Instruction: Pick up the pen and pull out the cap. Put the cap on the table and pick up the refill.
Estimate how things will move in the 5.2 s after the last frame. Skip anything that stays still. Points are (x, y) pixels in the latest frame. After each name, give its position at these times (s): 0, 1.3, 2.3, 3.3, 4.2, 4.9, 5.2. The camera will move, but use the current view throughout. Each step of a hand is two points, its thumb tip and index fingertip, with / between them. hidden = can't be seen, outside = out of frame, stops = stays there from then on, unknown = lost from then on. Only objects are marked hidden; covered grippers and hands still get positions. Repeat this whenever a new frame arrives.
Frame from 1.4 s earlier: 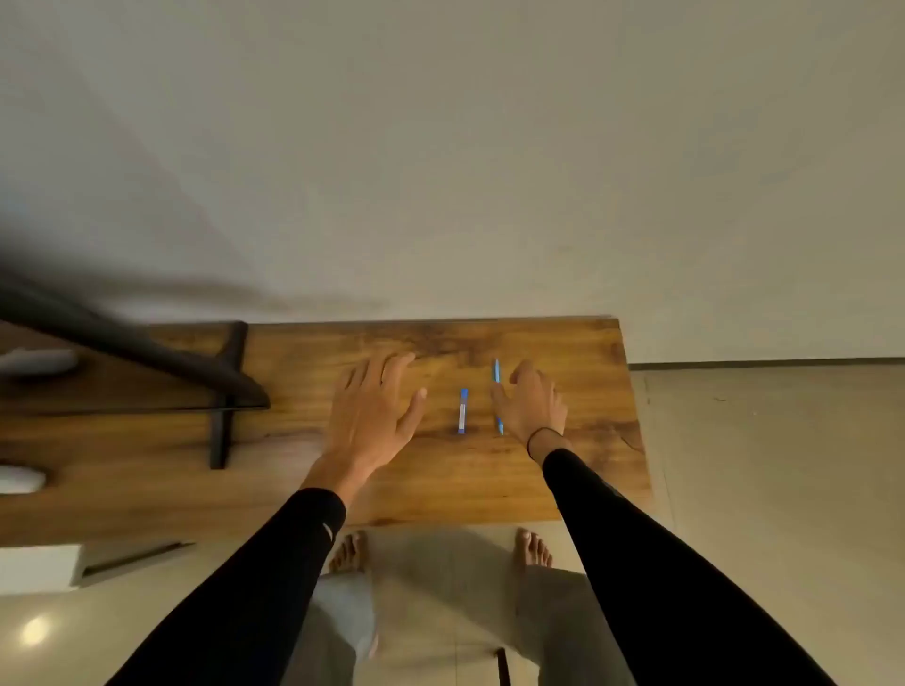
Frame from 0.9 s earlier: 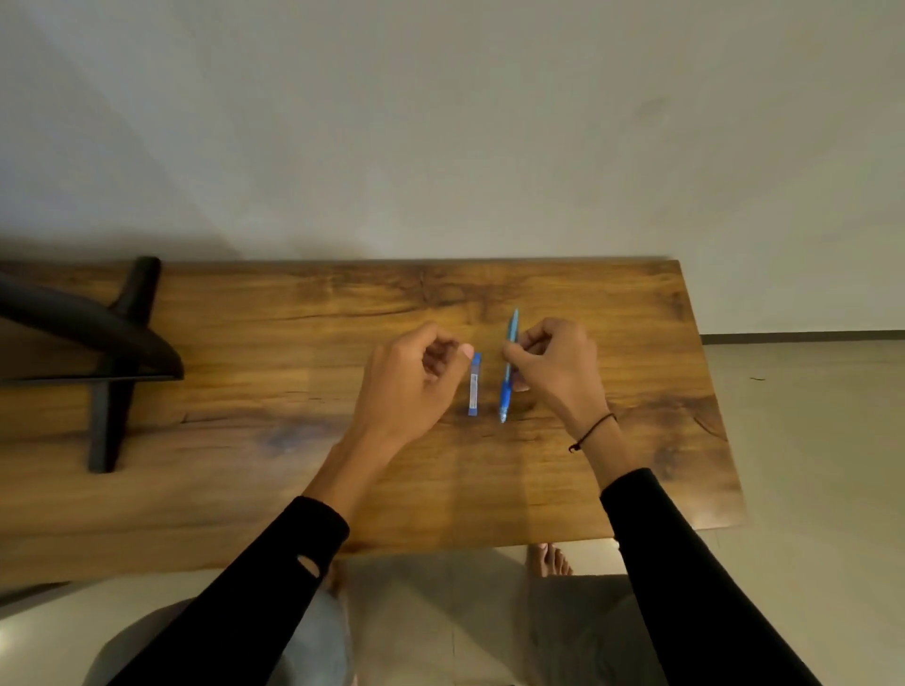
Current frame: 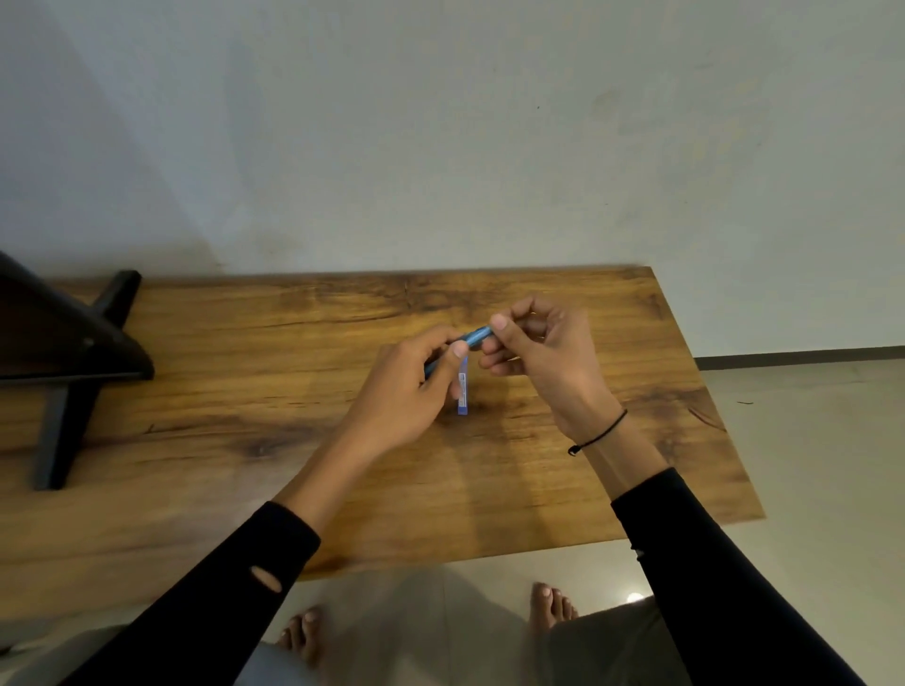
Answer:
blue mechanical pencil: (447, 352) (448, 333) (436, 331) hidden (417, 365) stops
translucent purple lead refill case: (462, 385) (462, 385) (462, 385) (447, 337) (435, 333) (470, 332) (470, 330)
small blue refill case cap: (463, 355) (463, 355) (463, 355) (455, 307) (466, 374) hidden hidden
left hand: (463, 342)/(475, 351) (462, 324)/(474, 328) (456, 320)/(466, 316) (450, 313)/(461, 328) (439, 316)/(456, 319) (492, 336)/(506, 317) (482, 339)/(505, 322)
right hand: (495, 318)/(496, 327) (500, 305)/(500, 310) (517, 287)/(509, 305) (454, 341)/(451, 348) (478, 364)/(480, 368) (583, 269)/(489, 257) (583, 269)/(489, 260)

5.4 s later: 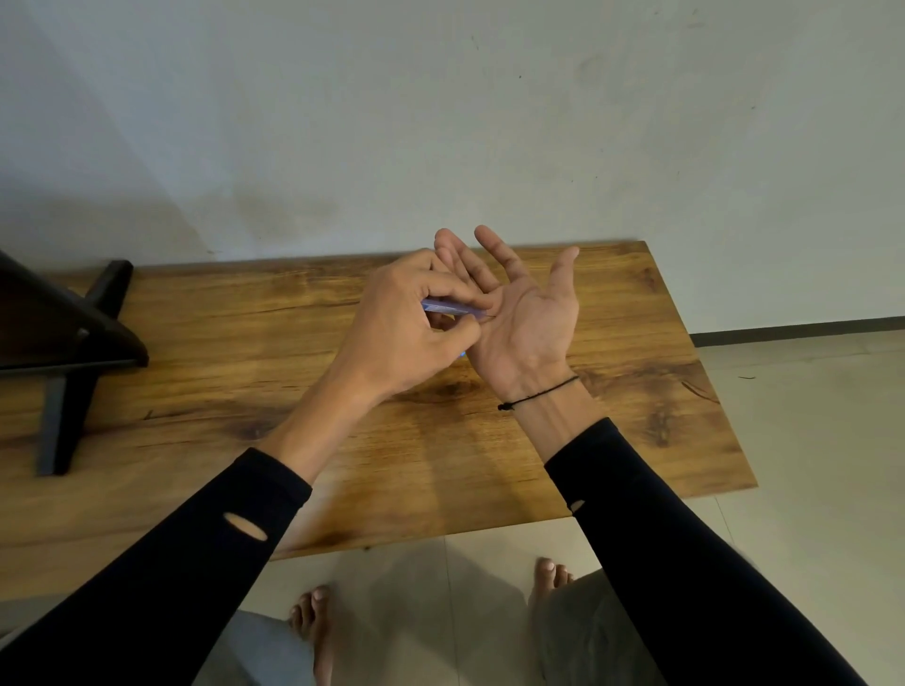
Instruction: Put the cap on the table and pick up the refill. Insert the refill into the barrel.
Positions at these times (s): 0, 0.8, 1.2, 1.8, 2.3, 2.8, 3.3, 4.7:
blue mechanical pencil: (407, 346) (407, 346) (407, 346) (407, 346) (407, 346) (407, 346) (403, 343) (422, 311)
translucent purple lead refill case: (452, 307) (463, 371) (459, 378) (449, 381) stops
thin pencil lead: hidden (509, 305) (508, 307) (492, 314) hidden hidden hidden hidden
left hand: (467, 317)/(490, 300) (477, 369)/(478, 363) (480, 380)/(479, 358) (475, 323)/(474, 307) (439, 285)/(443, 287) (435, 283)/(438, 282) (421, 322)/(409, 318) (432, 310)/(429, 299)
right hand: (566, 244)/(473, 238) (596, 235)/(502, 228) (595, 233)/(501, 226) (570, 232)/(481, 232) (494, 240)/(464, 252) (439, 281)/(443, 278) (473, 277)/(478, 275) (467, 271)/(470, 274)

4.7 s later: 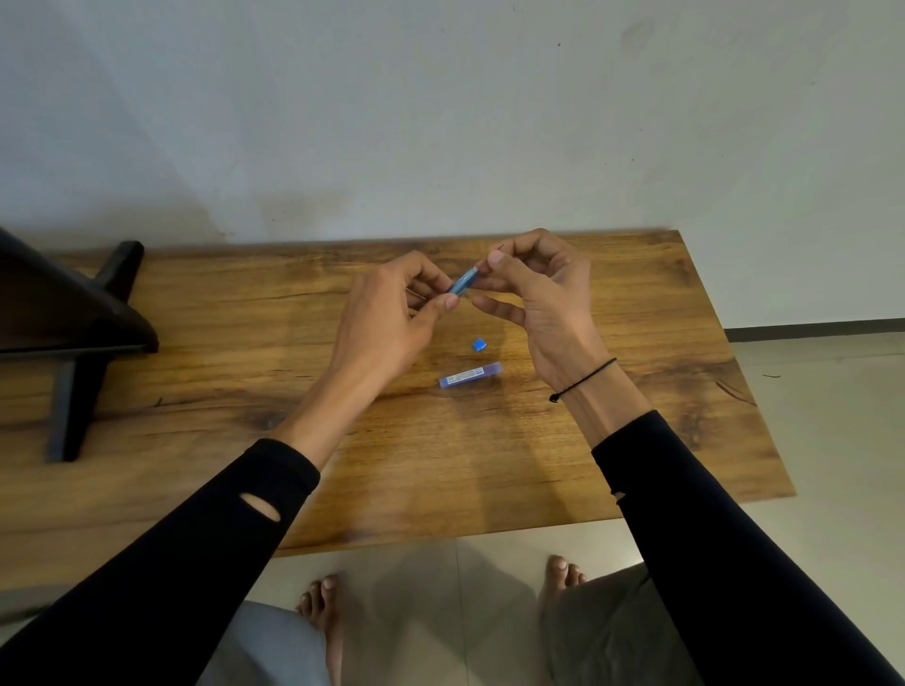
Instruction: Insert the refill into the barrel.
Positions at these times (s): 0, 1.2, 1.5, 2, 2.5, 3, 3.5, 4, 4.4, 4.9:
blue mechanical pencil: (443, 300) (426, 309) (428, 306) (433, 299) (434, 302) (453, 317) (459, 317) (460, 321) (458, 324) (452, 311)
left hand: (453, 299)/(450, 287) (444, 303)/(439, 297) (445, 299)/(439, 295) (449, 294)/(442, 289) (450, 296)/(444, 292) (470, 319)/(464, 309) (472, 320)/(467, 309) (472, 320)/(466, 310) (474, 324)/(467, 312) (465, 311)/(458, 303)
right hand: (492, 258)/(495, 262) (541, 309)/(529, 296) (549, 322)/(540, 309) (584, 331)/(574, 319) (556, 322)/(554, 320) (523, 298)/(523, 290) (509, 306)/(510, 296) (505, 306)/(508, 296) (504, 313)/(511, 295) (549, 358)/(535, 346)

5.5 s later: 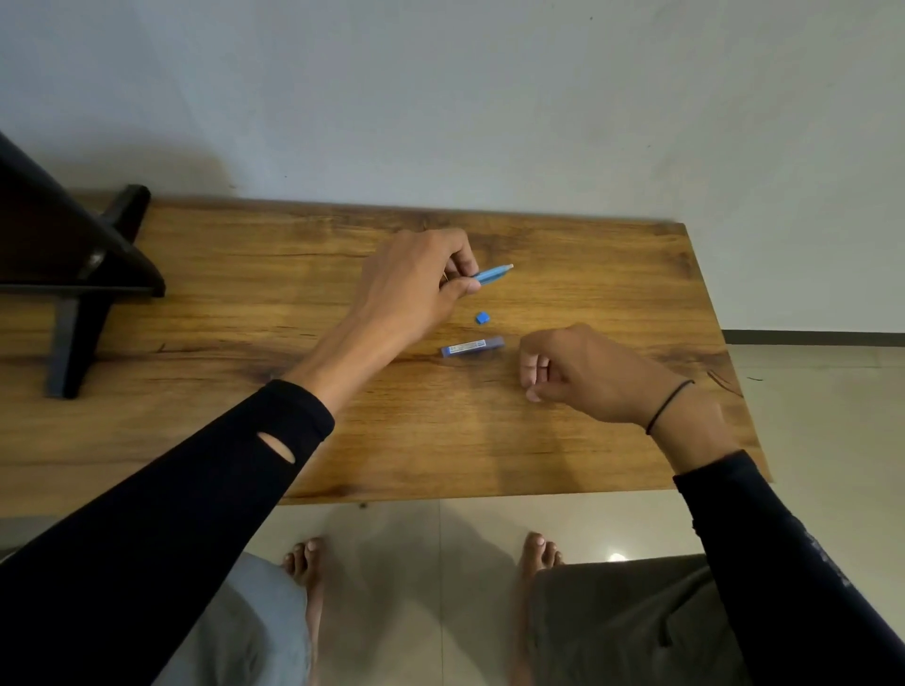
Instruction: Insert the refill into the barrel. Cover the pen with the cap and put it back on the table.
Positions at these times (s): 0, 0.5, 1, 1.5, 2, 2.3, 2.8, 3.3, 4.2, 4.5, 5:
blue mechanical pencil: (465, 283) (471, 290) (476, 294) (450, 275) (433, 300) (472, 293) (648, 121) outside outside outside (730, 4)
small clear pencil end cap: (535, 331) (534, 277) (519, 288) (493, 262) (466, 283) (515, 250) outside hidden hidden hidden outside
left hand: (478, 285)/(472, 275) (482, 292)/(480, 282) (490, 297)/(486, 288) (461, 274)/(465, 260) (442, 291)/(440, 281) (492, 285)/(494, 261) (419, 99)/(422, 132) outside/(432, 41) (426, 7)/(424, 48) (429, 25)/(427, 63) (492, 60)/(488, 93)
right hand: (531, 392)/(532, 386) (540, 286)/(538, 276) (525, 291)/(526, 282) (505, 307)/(503, 258) (508, 324)/(496, 307) (501, 258)/(489, 273) (759, 27)/(701, 100) outside outside outside outside

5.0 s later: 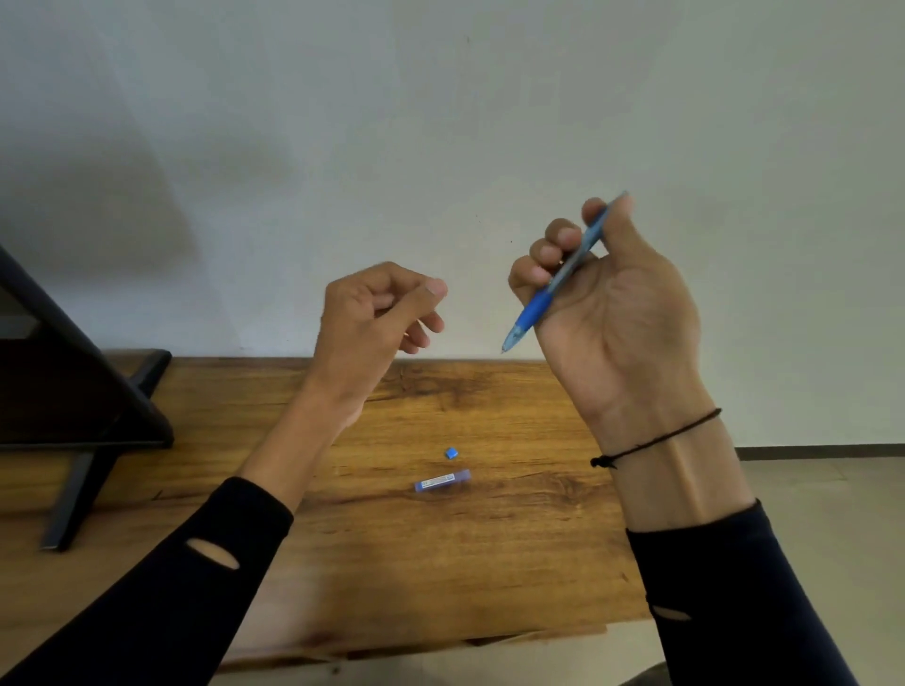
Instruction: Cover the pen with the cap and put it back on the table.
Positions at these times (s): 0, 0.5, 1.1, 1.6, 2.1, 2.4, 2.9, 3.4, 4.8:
blue mechanical pencil: (564, 273) (503, 329) (512, 447) stops
translucent purple lead refill case: (441, 480) (441, 480) (441, 480) (429, 477) (419, 455) (437, 433) (441, 415) (448, 422) (449, 400)
small blue refill case cap: (451, 453) (451, 453) (451, 453) (452, 438) (453, 423) (458, 402) (464, 398) (470, 393) (459, 367)
small clear pencil end cap: (622, 198) (515, 264) (497, 406) hidden hidden hidden hidden hidden hidden
left hand: (437, 286)/(437, 301) (504, 377)/(499, 385) (450, 483)/(435, 462) (430, 480)/(421, 469) (417, 448)/(416, 455) (441, 423)/(435, 431) (443, 407)/(437, 411) (449, 416)/(442, 420) (460, 402)/(444, 396)
right hand: (614, 200)/(585, 217) (498, 312)/(507, 320) (503, 434)/(517, 421) (449, 448)/(460, 437) (458, 437)/(466, 422) (462, 409)/(466, 402) (462, 402)/(468, 395) (469, 403)/(471, 392) (430, 435)/(458, 364)

